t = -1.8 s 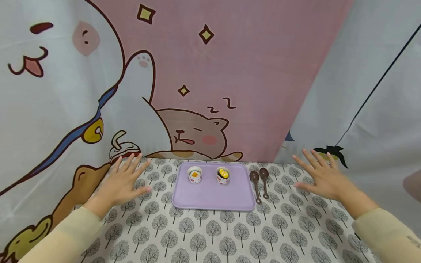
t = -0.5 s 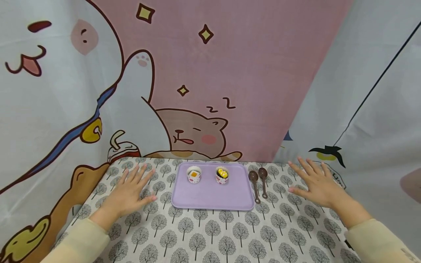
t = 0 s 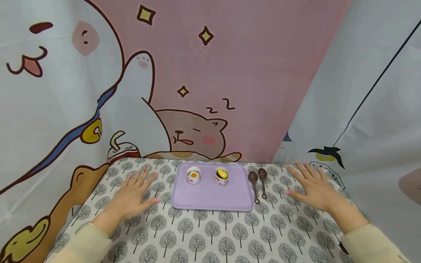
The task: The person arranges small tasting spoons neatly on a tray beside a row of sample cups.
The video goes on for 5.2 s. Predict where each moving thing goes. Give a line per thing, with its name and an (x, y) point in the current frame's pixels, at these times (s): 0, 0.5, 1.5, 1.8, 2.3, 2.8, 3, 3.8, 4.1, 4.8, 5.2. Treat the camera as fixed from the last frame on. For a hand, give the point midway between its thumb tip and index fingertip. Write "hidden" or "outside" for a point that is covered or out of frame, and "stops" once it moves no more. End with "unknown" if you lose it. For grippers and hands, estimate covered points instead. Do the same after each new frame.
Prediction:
left hand: (161, 186) (164, 188) (170, 187) (172, 188) (174, 188) (180, 188) (180, 190) (183, 190) (184, 192) (186, 193) (185, 195)
right hand: (292, 178) (290, 180) (281, 184) (277, 186) (274, 189) (270, 189) (267, 190) (258, 193) (256, 194) (253, 198) (252, 200)

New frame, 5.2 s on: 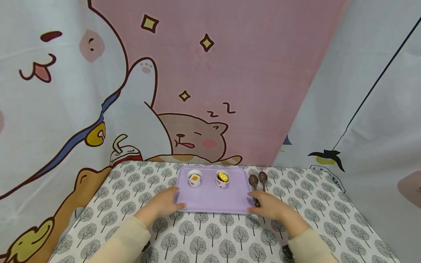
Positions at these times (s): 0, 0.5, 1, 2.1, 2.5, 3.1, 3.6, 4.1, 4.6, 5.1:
right hand: (253, 202) (253, 204) (253, 205) (254, 204) (254, 204) (255, 204) (257, 202) (259, 198) (262, 190) (265, 186)

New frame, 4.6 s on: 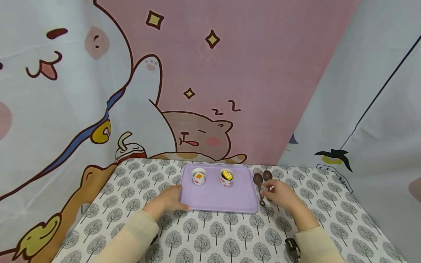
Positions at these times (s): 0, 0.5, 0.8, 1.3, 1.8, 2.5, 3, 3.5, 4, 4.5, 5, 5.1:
right hand: (267, 190) (269, 185) (272, 183) (276, 182) (276, 184) (275, 187) (275, 188) (275, 188) (275, 189) stops

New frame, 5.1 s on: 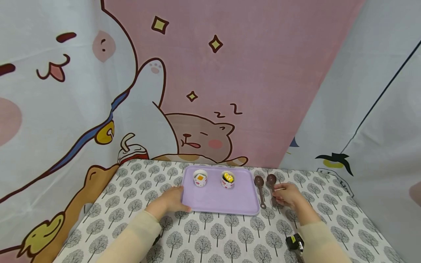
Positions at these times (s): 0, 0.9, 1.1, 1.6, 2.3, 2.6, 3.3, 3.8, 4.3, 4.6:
small brown tasting spoon: (272, 188) (271, 186) (270, 186) (265, 186) (251, 188) (247, 188) (235, 188) (231, 187) (226, 186) (224, 185)
right hand: (279, 192) (277, 190) (276, 189) (271, 189) (257, 191) (252, 193) (240, 192) (236, 190) (231, 189) (229, 188)

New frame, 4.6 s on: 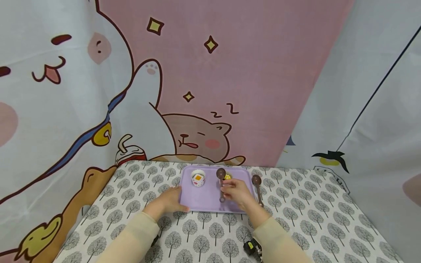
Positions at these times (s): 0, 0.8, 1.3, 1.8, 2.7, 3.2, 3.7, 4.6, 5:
small brown tasting spoon: (222, 185) (215, 187) (212, 188) stops
right hand: (226, 187) (219, 189) (216, 191) (216, 192) (216, 193) (216, 193) (216, 193) (218, 194) (220, 195)

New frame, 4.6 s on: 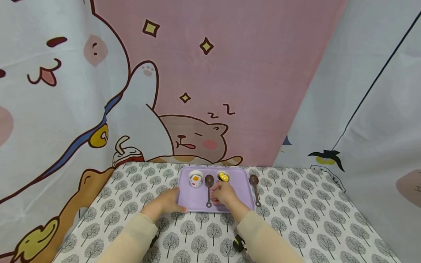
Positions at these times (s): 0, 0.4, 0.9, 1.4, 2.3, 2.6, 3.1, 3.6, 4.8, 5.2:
right hand: (216, 194) (218, 195) (219, 193) (222, 191) (232, 187) (237, 186) (246, 184) (253, 183) (261, 187) (261, 187)

